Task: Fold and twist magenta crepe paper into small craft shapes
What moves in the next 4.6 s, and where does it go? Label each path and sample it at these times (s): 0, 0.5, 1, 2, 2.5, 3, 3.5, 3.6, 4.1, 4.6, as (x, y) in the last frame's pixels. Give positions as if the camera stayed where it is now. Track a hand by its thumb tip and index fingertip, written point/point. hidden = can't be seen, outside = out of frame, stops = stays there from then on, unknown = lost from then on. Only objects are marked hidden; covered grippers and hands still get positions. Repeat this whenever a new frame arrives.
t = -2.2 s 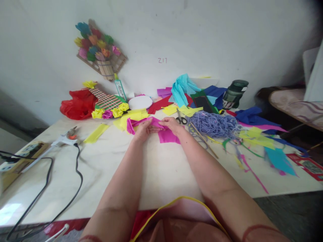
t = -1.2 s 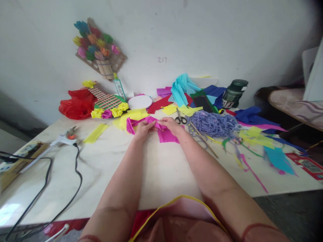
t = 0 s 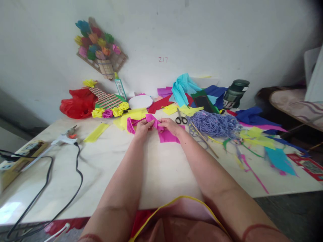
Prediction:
magenta crepe paper piece: (153, 122) (155, 122) (155, 122) (155, 121) (156, 122) (160, 125) stops
left hand: (155, 121)/(154, 123) (156, 122)/(155, 124) (155, 122)/(155, 123) (155, 121)/(152, 125) (156, 121)/(154, 126) (159, 126)/(155, 129) (158, 122)/(155, 124) stops
right hand: (157, 126)/(159, 126) (154, 127)/(160, 129) (153, 129)/(158, 130) (155, 124)/(159, 127) (156, 124)/(160, 126) (158, 122)/(161, 123) (158, 120)/(160, 121) (158, 120)/(161, 122) (158, 117)/(162, 122) (161, 115)/(161, 122)

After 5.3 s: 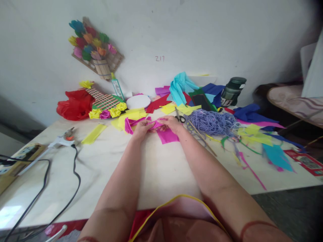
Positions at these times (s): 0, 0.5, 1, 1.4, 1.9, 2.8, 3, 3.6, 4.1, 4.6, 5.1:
left hand: (156, 123)/(153, 125) (155, 123)/(153, 123) (153, 123)/(153, 120) (152, 123)/(153, 121) (150, 123)/(153, 121) (150, 125)/(153, 122) (150, 125)/(151, 122) (155, 122)/(153, 123) stops

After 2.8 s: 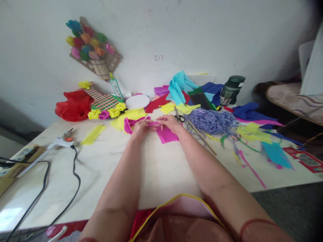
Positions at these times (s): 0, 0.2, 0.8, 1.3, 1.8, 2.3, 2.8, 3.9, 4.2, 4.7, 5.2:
left hand: (149, 125)/(152, 122) (149, 125)/(151, 122) (154, 122)/(152, 123) (153, 119)/(153, 123) (153, 120)/(152, 123) (153, 120)/(153, 122) (153, 121)/(152, 122) (142, 114)/(146, 119) (152, 118)/(151, 122) (153, 121)/(151, 124) (148, 118)/(146, 122)
right hand: (156, 122)/(156, 120) (156, 122)/(156, 120) (154, 123)/(156, 122) (153, 120)/(154, 118) (156, 119)/(158, 123) (156, 121)/(158, 122) (155, 121)/(157, 123) (155, 121)/(157, 124) (154, 120)/(156, 124) (154, 124)/(156, 127) (154, 124)/(155, 127)

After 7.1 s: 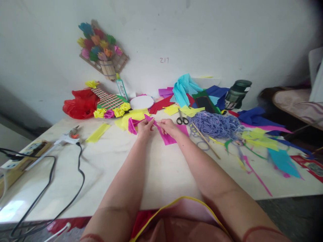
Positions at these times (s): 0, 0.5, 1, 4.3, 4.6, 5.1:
magenta crepe paper piece: (153, 122) (163, 114) (165, 112) (160, 126) (157, 130) (137, 121)
flat magenta crepe paper sheet: (170, 137) (170, 137) (172, 136) (157, 108) stops
left hand: (154, 118)/(152, 125) (156, 122)/(156, 128) (166, 132)/(166, 137) unknown
right hand: (157, 123)/(160, 127) (164, 116)/(165, 120) (165, 117)/(165, 117) (160, 116)/(164, 120) (160, 119)/(163, 123) (158, 122)/(158, 123)

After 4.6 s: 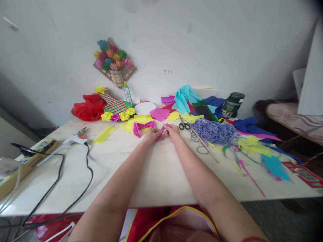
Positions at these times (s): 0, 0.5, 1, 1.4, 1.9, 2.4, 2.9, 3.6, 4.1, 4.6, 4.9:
magenta crepe paper piece: (160, 134) (142, 125) (141, 125) (144, 127) (151, 128) (153, 128) stops
folded magenta paper strip: hidden hidden (150, 126) (151, 125) (156, 129) (157, 130) (159, 127) (159, 127) (159, 128) (156, 128) (156, 127)
left hand: (165, 131)/(162, 134) (146, 124)/(145, 128) (143, 124)/(143, 128) (146, 124)/(145, 128) (152, 126)/(152, 129) (154, 127)/(154, 130) (153, 127)/(152, 128) (156, 129)/(156, 129) stops
right hand: (163, 124)/(165, 128) (161, 126)/(161, 128) (150, 129)/(154, 125) (155, 128)/(155, 127) (158, 131)/(159, 131) (157, 132)/(159, 135) (160, 129)/(161, 127) (160, 128)/(162, 128) (160, 130)/(159, 129) (159, 130)/(158, 132) (158, 131)/(158, 132)

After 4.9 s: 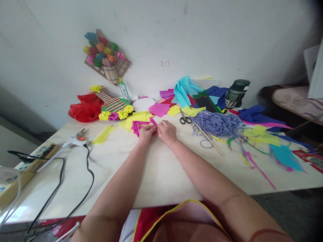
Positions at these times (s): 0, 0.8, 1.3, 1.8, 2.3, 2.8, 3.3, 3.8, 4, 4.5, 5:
magenta crepe paper piece: (154, 123) (154, 124) (154, 125) (155, 125) (154, 126) (153, 123) (147, 122) (128, 120) (127, 120) (133, 121) (146, 120)
folded magenta paper strip: (155, 124) (156, 125) (155, 126) (156, 126) (155, 128) (154, 125) (148, 123) (130, 121) (129, 121) (135, 122) (147, 122)
folded magenta paper strip: hidden hidden hidden hidden hidden hidden hidden (136, 131) (136, 131) (143, 130) (157, 121)
left hand: (158, 127)/(157, 127) (156, 125)/(156, 127) (156, 125)/(156, 127) (157, 125)/(154, 127) (155, 123)/(152, 128) (156, 123)/(155, 128) (148, 120)/(148, 123) (127, 117)/(128, 120) (126, 117)/(128, 121) (132, 117)/(133, 120) (147, 122)/(147, 124)
right hand: (158, 127)/(158, 128) (160, 123)/(158, 124) (157, 125)/(154, 124) (157, 126)/(155, 127) (156, 127)/(155, 130) (157, 125)/(156, 129) (155, 126)/(153, 129) (143, 140)/(138, 135) (138, 141)/(135, 136) (145, 132)/(144, 133) (163, 124)/(160, 121)

